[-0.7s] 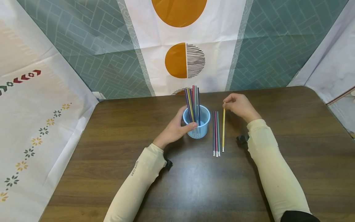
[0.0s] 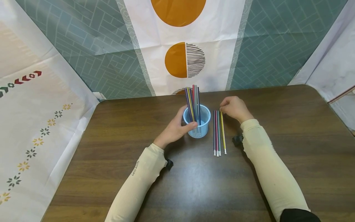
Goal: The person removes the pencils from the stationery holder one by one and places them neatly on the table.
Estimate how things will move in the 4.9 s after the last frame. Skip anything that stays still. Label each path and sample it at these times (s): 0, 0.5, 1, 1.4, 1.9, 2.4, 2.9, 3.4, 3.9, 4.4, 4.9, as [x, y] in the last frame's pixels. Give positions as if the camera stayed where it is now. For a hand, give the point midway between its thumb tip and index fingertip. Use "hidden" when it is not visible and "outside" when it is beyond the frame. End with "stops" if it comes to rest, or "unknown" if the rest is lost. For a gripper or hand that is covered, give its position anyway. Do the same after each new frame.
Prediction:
right hand: [220, 108] [220, 108] [220, 108] [221, 108] [223, 111] [223, 110] [223, 110] [222, 109] [207, 92] [196, 95] [197, 101]

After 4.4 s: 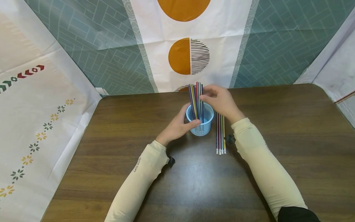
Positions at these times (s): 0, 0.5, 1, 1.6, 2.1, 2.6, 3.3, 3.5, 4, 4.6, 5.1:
dark blue striped pencil: [202, 107] [203, 107] [205, 104] [208, 100] [214, 96] [217, 94] [222, 92] [224, 91] [226, 91] [229, 92] [230, 96]
right hand: [200, 93] [201, 98] [203, 97] [209, 91] [215, 79] [222, 73] [229, 70] [231, 69] [233, 69] [236, 70] [235, 76]

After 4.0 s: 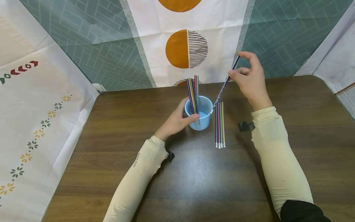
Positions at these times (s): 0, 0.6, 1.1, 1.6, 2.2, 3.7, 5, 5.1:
dark blue striped pencil: [225, 84] [227, 85] [229, 90] [230, 101] [229, 111] [226, 123] stops
right hand: [232, 61] [234, 63] [234, 69] [230, 80] [228, 92] [223, 103] [224, 95] [223, 92]

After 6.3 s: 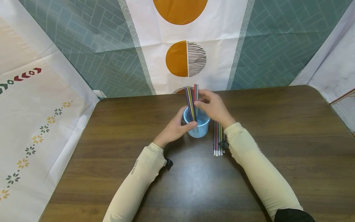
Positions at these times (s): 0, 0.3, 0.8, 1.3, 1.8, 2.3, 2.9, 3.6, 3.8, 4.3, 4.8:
teal pencil: [197, 107] [198, 107] [201, 106] [206, 102] [212, 96] [213, 94] [214, 96] [215, 96] [217, 95] [224, 96] [231, 99]
right hand: [194, 97] [195, 99] [198, 99] [204, 96] [210, 88] [212, 86] [216, 75] [223, 73] [225, 72] [231, 72] [237, 77]

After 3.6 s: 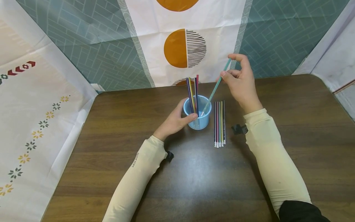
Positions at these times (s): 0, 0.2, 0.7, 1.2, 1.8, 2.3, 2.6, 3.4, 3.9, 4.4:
teal pencil: [215, 88] [217, 87] [224, 87] [232, 91] [231, 104] [230, 112] [229, 116] [228, 120] stops
right hand: [223, 63] [225, 62] [232, 62] [238, 67] [233, 80] [231, 86] [229, 89] [227, 94] [226, 97] [224, 98]

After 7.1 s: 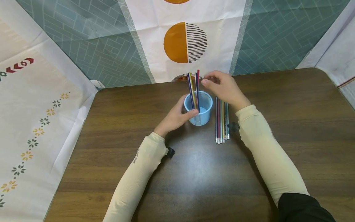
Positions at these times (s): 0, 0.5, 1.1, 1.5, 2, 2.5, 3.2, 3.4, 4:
dark blue striped pencil: [197, 94] [197, 94] [203, 94] [204, 93] [205, 91] [209, 85] [215, 82] stops
right hand: [202, 79] [194, 87] [198, 92] [202, 93] [204, 88] [206, 78] [216, 61] stops

